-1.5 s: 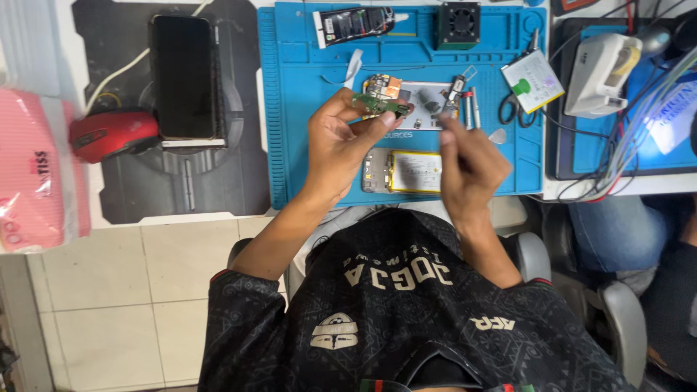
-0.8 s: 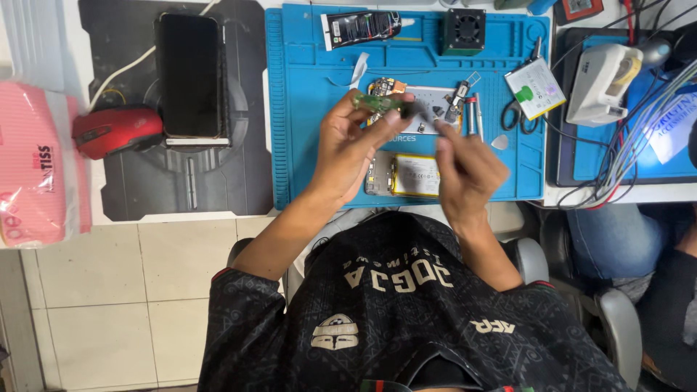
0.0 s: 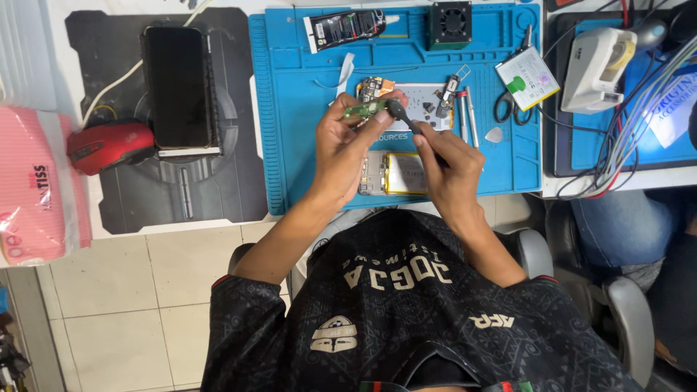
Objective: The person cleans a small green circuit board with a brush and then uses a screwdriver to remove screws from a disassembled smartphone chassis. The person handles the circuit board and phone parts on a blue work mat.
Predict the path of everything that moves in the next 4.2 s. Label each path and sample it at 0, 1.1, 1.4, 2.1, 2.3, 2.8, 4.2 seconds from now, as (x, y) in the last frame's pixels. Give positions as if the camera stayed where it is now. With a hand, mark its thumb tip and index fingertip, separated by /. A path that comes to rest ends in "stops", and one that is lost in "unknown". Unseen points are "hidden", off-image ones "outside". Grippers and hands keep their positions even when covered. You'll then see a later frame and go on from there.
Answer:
small green circuit board: (366, 109) (384, 116) (385, 114) (400, 122) (414, 122) (430, 117) (424, 84)
dark brush with red grip: (414, 127) (446, 122) (441, 132) (456, 121) (462, 107) (470, 103) (499, 84)
left hand: (384, 115)/(372, 113) (394, 125)/(396, 111) (395, 124)/(398, 110) (410, 129)/(409, 116) (424, 132)/(422, 106) (253, 78)/(191, 35) (428, 87)/(425, 67)
right hand: (418, 138)/(420, 122) (454, 134)/(455, 119) (446, 145)/(447, 132) (456, 131)/(461, 120) (451, 127)/(459, 102) (447, 127)/(446, 121) (496, 116)/(508, 85)

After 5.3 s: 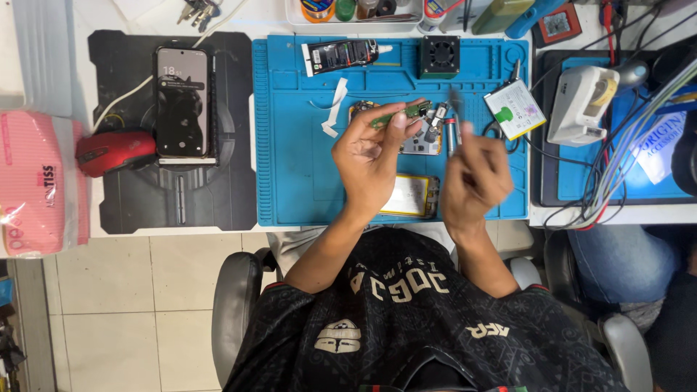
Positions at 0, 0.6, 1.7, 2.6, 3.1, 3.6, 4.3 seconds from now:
small green circuit board: (399, 115) (398, 122) (443, 131) (424, 117) (415, 116) (409, 115) (411, 111)
dark brush with red grip: (461, 122) (440, 128) (482, 100) (518, 68) (542, 34) (543, 21) (450, 135)
left hand: (404, 120)/(407, 106) (404, 123)/(406, 111) (432, 144)/(437, 136) (400, 128)/(409, 112) (396, 131)/(396, 111) (401, 131)/(393, 105) (403, 128)/(396, 104)
right hand: (459, 148)/(465, 125) (444, 147)/(446, 127) (464, 136)/(476, 103) (495, 98)/(517, 68) (533, 44)/(538, 23) (542, 26)/(537, 16) (451, 150)/(456, 134)

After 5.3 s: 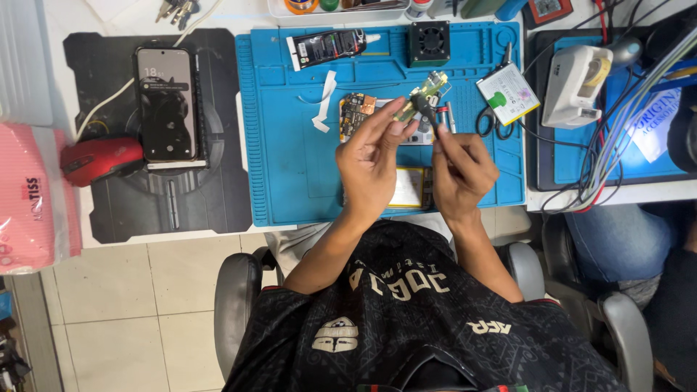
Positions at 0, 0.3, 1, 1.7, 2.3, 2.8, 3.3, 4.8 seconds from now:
small green circuit board: (421, 96) (420, 93) (419, 98) (410, 101) (408, 115) (411, 128) (421, 137) (446, 174)
dark brush with red grip: (437, 127) (426, 139) (421, 139) (431, 132) (439, 129) (441, 130) (444, 131) (483, 153)
left hand: (399, 124)/(400, 99) (399, 125)/(399, 98) (396, 126)/(395, 97) (395, 120)/(389, 122) (411, 135)/(408, 103) (411, 142)/(415, 115) (414, 152)/(416, 124) (431, 184)/(439, 166)
right hand: (434, 146)/(438, 128) (430, 149)/(432, 131) (435, 152)/(434, 130) (442, 152)/(441, 132) (452, 148)/(451, 124) (453, 150)/(452, 126) (456, 150)/(456, 129) (464, 169)/(465, 162)

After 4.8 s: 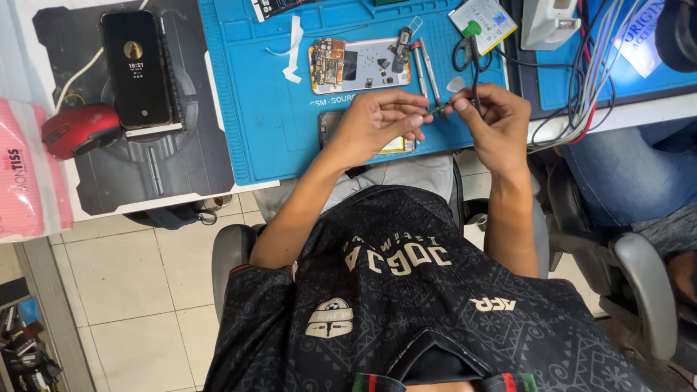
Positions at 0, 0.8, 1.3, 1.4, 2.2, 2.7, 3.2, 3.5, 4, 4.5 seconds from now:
small green circuit board: (438, 110) (434, 91) (426, 115) (422, 121) (417, 131) (414, 133) (412, 130) (412, 128) stops
dark brush with red grip: (476, 82) (452, 115) (446, 107) (436, 119) (429, 124) (428, 125) (427, 125) (425, 124) (424, 135) (419, 142)
phone chassis with yellow-edged battery: (370, 133) (370, 133) (370, 133) (370, 133) (379, 125) (377, 126) (371, 124) (369, 121) (374, 120) (376, 119)
left hand: (420, 120)/(429, 101) (421, 107)/(417, 103) (405, 101)/(409, 92) (395, 103)/(406, 96) (387, 109)/(417, 107) (390, 109)/(410, 108) (392, 118)/(407, 110) (392, 115)/(405, 111) stops
right hand: (457, 102)/(458, 95) (414, 126)/(448, 75) (424, 142)/(433, 89) (424, 147)/(428, 96) (419, 155)/(421, 104) (417, 156)/(423, 107) (415, 154)/(419, 110) (414, 150)/(421, 113) (420, 148)/(422, 124) (417, 155)/(420, 130)

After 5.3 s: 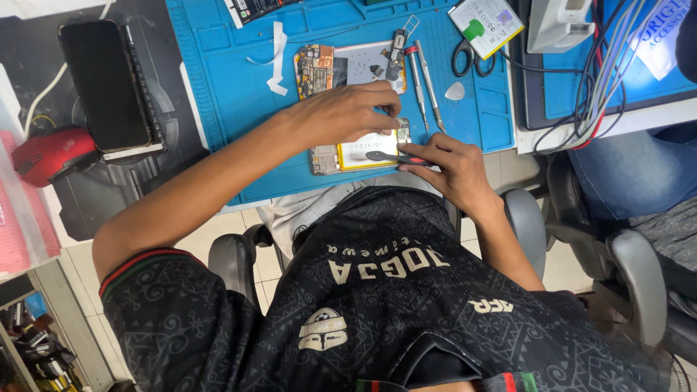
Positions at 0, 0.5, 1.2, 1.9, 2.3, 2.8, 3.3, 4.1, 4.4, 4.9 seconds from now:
left hand: (381, 132)/(394, 131) (388, 149)/(400, 132) (387, 151)/(400, 130) (385, 158)/(387, 136) (389, 139)/(396, 132) (398, 153)/(390, 136) (391, 143)/(393, 132) (393, 153)/(397, 132) (395, 154)/(397, 136) (398, 147)/(388, 138)
right hand: (406, 173)/(405, 148) (416, 174)/(411, 153) (418, 176)/(413, 157) (419, 175)/(414, 157) (420, 174)/(413, 155) (419, 174)/(415, 154) (408, 160)/(411, 129) (404, 161)/(411, 131) (403, 164)/(410, 134) (399, 163)/(407, 138)

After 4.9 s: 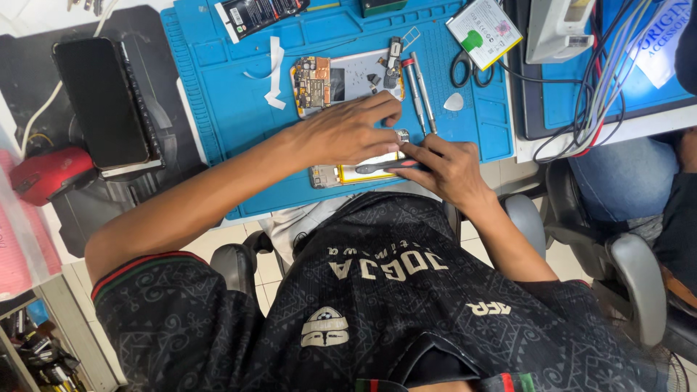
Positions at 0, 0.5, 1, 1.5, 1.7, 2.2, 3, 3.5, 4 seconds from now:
dark brush with red grip: (396, 164) (390, 158) (431, 162) (419, 171) (418, 171) (413, 170) (415, 176) (409, 181) (400, 178)
left hand: (395, 156)/(384, 147) (399, 135)/(388, 135) (398, 169)/(387, 147) (392, 149)/(393, 143) (395, 156)/(393, 149) (393, 169)/(397, 143) (395, 163)/(396, 144) (392, 168)/(392, 144) (391, 170)/(388, 146)
right hand: (396, 171)/(404, 147) (388, 168)/(410, 154) (410, 173)/(423, 144) (400, 183)/(410, 141) (399, 182)/(409, 140) (398, 180)/(406, 139) (405, 182)/(411, 143) (404, 185)/(405, 149) (402, 179)/(405, 149)

